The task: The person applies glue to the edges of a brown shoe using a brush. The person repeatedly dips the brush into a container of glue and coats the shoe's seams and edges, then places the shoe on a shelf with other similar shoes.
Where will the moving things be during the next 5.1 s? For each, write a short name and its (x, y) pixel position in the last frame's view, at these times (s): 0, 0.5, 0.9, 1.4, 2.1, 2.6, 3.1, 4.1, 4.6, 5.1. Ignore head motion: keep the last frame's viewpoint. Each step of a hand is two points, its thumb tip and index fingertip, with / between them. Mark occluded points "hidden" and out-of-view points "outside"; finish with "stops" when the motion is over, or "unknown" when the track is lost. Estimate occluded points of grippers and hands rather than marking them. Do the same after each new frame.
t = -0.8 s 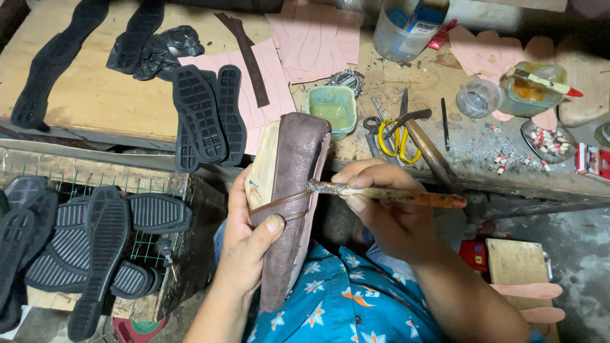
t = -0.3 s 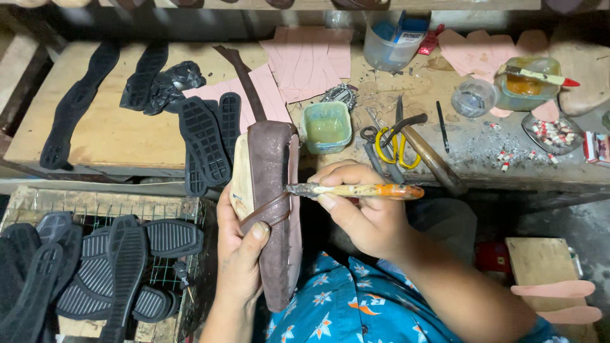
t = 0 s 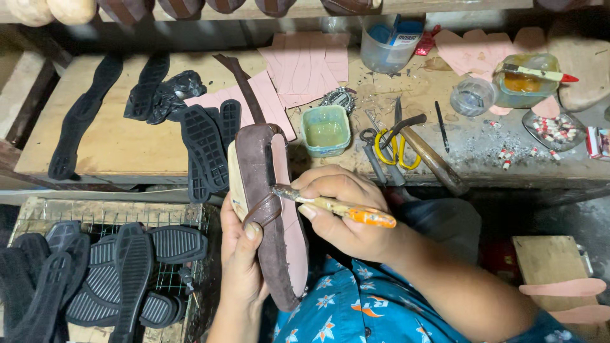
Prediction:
brown shoe on a wooden last: (271, 212) (265, 211) (254, 193) (224, 188) (224, 188) (236, 196) (244, 197) (252, 200) stops
glue brush with orange-tipped handle: (334, 206) (306, 182) (288, 178) (254, 95) (261, 125) (302, 159) (310, 171) (322, 182) (329, 173) (327, 187)
left hand: (253, 225)/(247, 182) (232, 219)/(248, 179) (215, 195)/(252, 171) (190, 189)/(216, 155) (196, 190)/(197, 158) (211, 203)/(206, 160) (220, 202)/(218, 160) (225, 201)/(226, 161) (232, 197)/(229, 159) (229, 195)/(229, 161)
right hand: (310, 206)/(311, 191) (285, 192)/(280, 175) (270, 187)/(264, 170) (229, 130)/(227, 112) (235, 155)/(232, 139) (265, 177)/(261, 157) (271, 186)/(266, 171) (284, 194)/(279, 178) (286, 186)/(284, 167) (284, 198)/(282, 182)

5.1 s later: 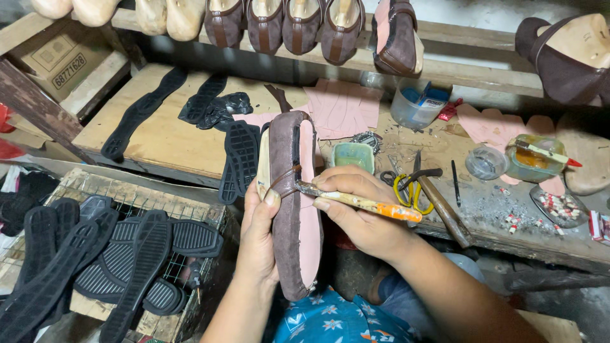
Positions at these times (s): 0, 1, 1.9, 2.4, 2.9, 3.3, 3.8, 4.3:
brown shoe on a wooden last: (291, 202) (292, 205) (294, 206) (293, 202) (297, 199) (296, 199) (303, 212) (282, 225)
glue brush with orange-tipped handle: (358, 202) (368, 214) (369, 224) (408, 196) (407, 198) (403, 199) (395, 205) (387, 150)
left hand: (273, 194)/(275, 169) (274, 199)/(273, 167) (276, 195)/(274, 174) (278, 211)/(268, 167) (297, 232)/(261, 172) (297, 229)/(260, 173) (287, 213)/(282, 176) (255, 211)/(274, 200)
right hand: (321, 204)/(324, 190) (326, 217)/(328, 200) (326, 213)/(331, 196) (353, 213)/(357, 190) (354, 211)/(357, 191) (353, 211)/(355, 193) (348, 208)/(351, 190) (361, 162)/(364, 152)

